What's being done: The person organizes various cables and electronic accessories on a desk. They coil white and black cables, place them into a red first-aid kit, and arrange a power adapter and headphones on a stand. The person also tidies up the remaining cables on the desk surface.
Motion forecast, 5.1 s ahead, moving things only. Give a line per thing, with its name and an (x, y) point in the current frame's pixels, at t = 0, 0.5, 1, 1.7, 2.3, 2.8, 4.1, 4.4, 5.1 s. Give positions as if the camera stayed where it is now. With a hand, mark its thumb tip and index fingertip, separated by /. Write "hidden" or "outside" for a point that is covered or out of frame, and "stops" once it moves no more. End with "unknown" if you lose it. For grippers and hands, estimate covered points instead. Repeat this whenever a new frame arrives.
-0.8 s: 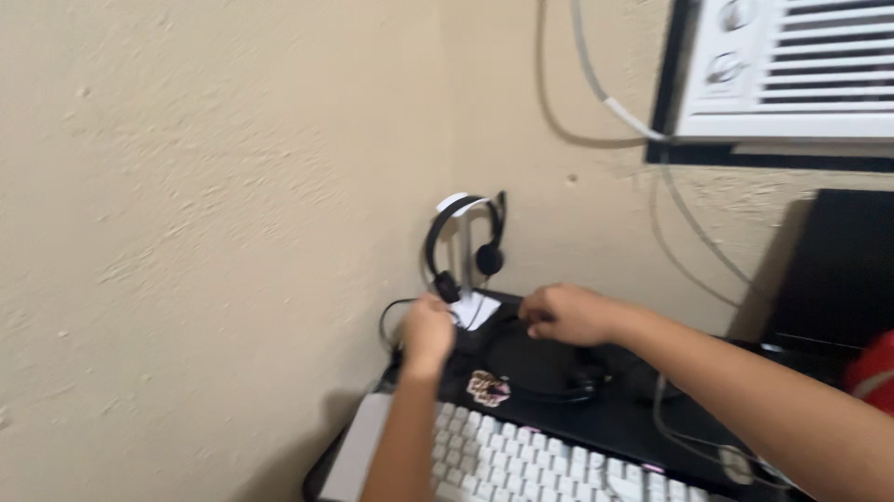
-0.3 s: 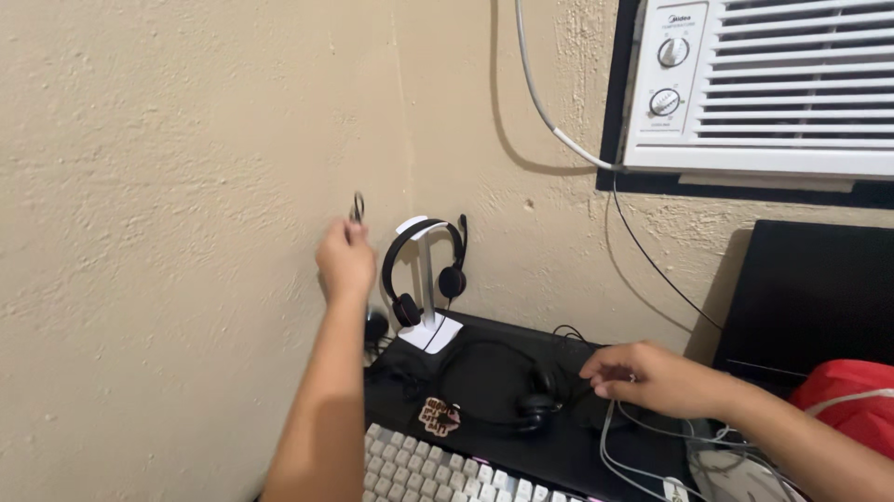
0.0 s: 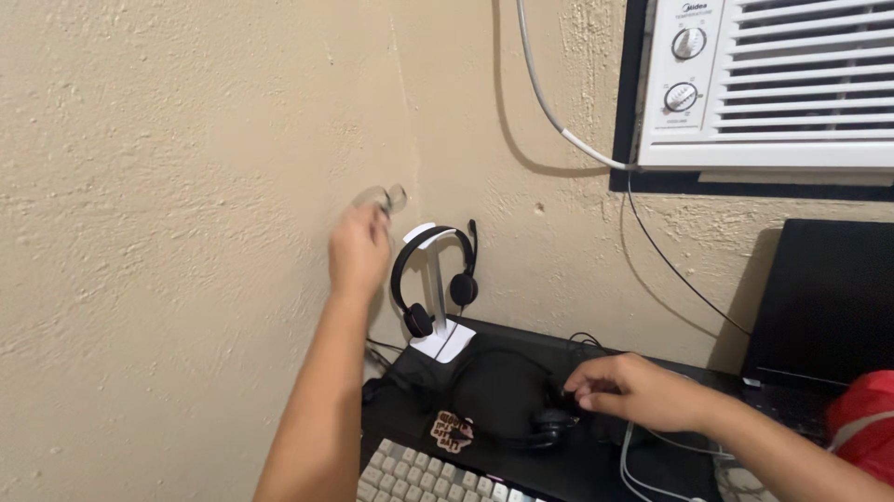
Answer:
black cable with round inline controller: (374, 342) (344, 384) (341, 390) (361, 322) (383, 217) (385, 292) (413, 344) (394, 339) (396, 378)
black headset with thin headband: (511, 402) (511, 402) (511, 402) (511, 402) (511, 402) (511, 402) (511, 402) (488, 382) (544, 333)
left hand: (382, 219)/(380, 215) (410, 384)/(399, 371) (380, 407)/(384, 386) (379, 223)/(387, 230) (375, 100)/(391, 111) (401, 256)/(404, 262) (406, 353)/(399, 361) (392, 350)/(384, 352) (362, 336)/(360, 327)
right hand: (583, 403)/(565, 392) (570, 420)/(553, 405) (586, 426)/(567, 413) (445, 377)/(441, 340) (413, 302)/(416, 306) (418, 299)/(412, 293) (427, 352)/(419, 347) (492, 348)/(495, 338) (555, 327)/(557, 323)

